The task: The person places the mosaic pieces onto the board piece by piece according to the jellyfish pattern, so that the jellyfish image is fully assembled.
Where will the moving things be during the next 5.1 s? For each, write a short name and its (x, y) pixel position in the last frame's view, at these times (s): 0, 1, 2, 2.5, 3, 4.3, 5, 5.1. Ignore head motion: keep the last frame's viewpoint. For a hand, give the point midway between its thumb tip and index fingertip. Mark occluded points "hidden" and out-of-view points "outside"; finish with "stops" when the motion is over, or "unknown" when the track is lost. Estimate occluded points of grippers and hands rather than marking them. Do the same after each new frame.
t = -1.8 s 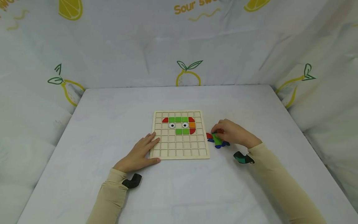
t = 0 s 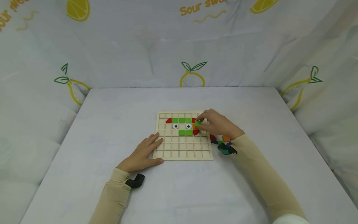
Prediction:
green square tile: (198, 124) (176, 126) (175, 132) stops
right hand: (201, 126) (179, 128) (177, 133) (177, 134) (177, 135) (214, 113) (227, 124) (227, 125)

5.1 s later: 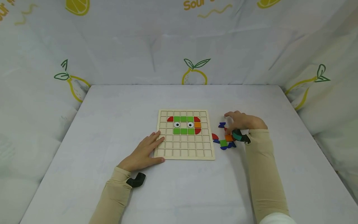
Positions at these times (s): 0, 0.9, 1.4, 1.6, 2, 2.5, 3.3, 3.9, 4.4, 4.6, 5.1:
orange square tile: (229, 138) (221, 118) (220, 119) (221, 118) (211, 113) (202, 111) (178, 113) (169, 122) stops
red quarter-circle tile: (227, 131) (227, 123) hidden hidden hidden hidden (227, 123) stops
blue half-circle tile: (222, 126) (216, 116) stops
right hand: (230, 125) (228, 114) (224, 119) (224, 119) (215, 114) (205, 113) (181, 116) (172, 124) (172, 126) (173, 126) (173, 122)

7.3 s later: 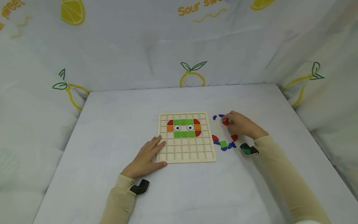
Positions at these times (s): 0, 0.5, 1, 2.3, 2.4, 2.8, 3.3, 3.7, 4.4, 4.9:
red quarter-circle tile: (226, 123) (227, 124) (219, 120) (189, 121) (186, 121) (179, 123) (172, 127) (169, 132) stops
right hand: (230, 124) (230, 126) (221, 123) (191, 123) (189, 123) (181, 125) (174, 129) (172, 134) stops

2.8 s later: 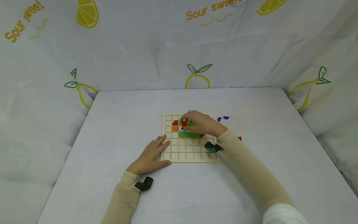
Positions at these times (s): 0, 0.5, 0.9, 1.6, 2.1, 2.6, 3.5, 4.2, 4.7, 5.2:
red quarter-circle tile: (184, 123) (177, 127) (174, 132) stops
right hand: (186, 125) (179, 129) (177, 134) (177, 136) (177, 136) (185, 127) (226, 124) (231, 138) stops

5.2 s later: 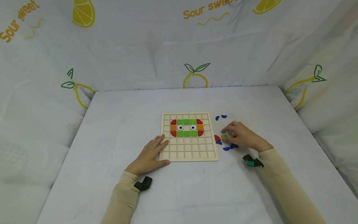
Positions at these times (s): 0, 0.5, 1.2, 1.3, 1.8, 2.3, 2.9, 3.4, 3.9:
green square tile: (225, 138) (225, 137) (214, 128) (211, 127) (200, 128) (192, 132) (187, 138) stops
right hand: (227, 137) (229, 138) (217, 129) (215, 129) (203, 130) (194, 135) (189, 140) stops

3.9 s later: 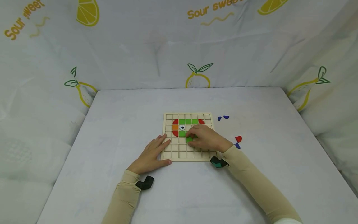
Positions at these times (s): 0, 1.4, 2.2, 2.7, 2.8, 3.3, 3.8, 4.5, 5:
red quarter-circle tile: (238, 139) hidden (239, 139) (238, 139) (238, 139) (236, 136) (223, 125) (205, 123) (200, 132)
right hand: (191, 142) (223, 135) (242, 137) (245, 140) (244, 141) (240, 137) (227, 125) (210, 124) (203, 134)

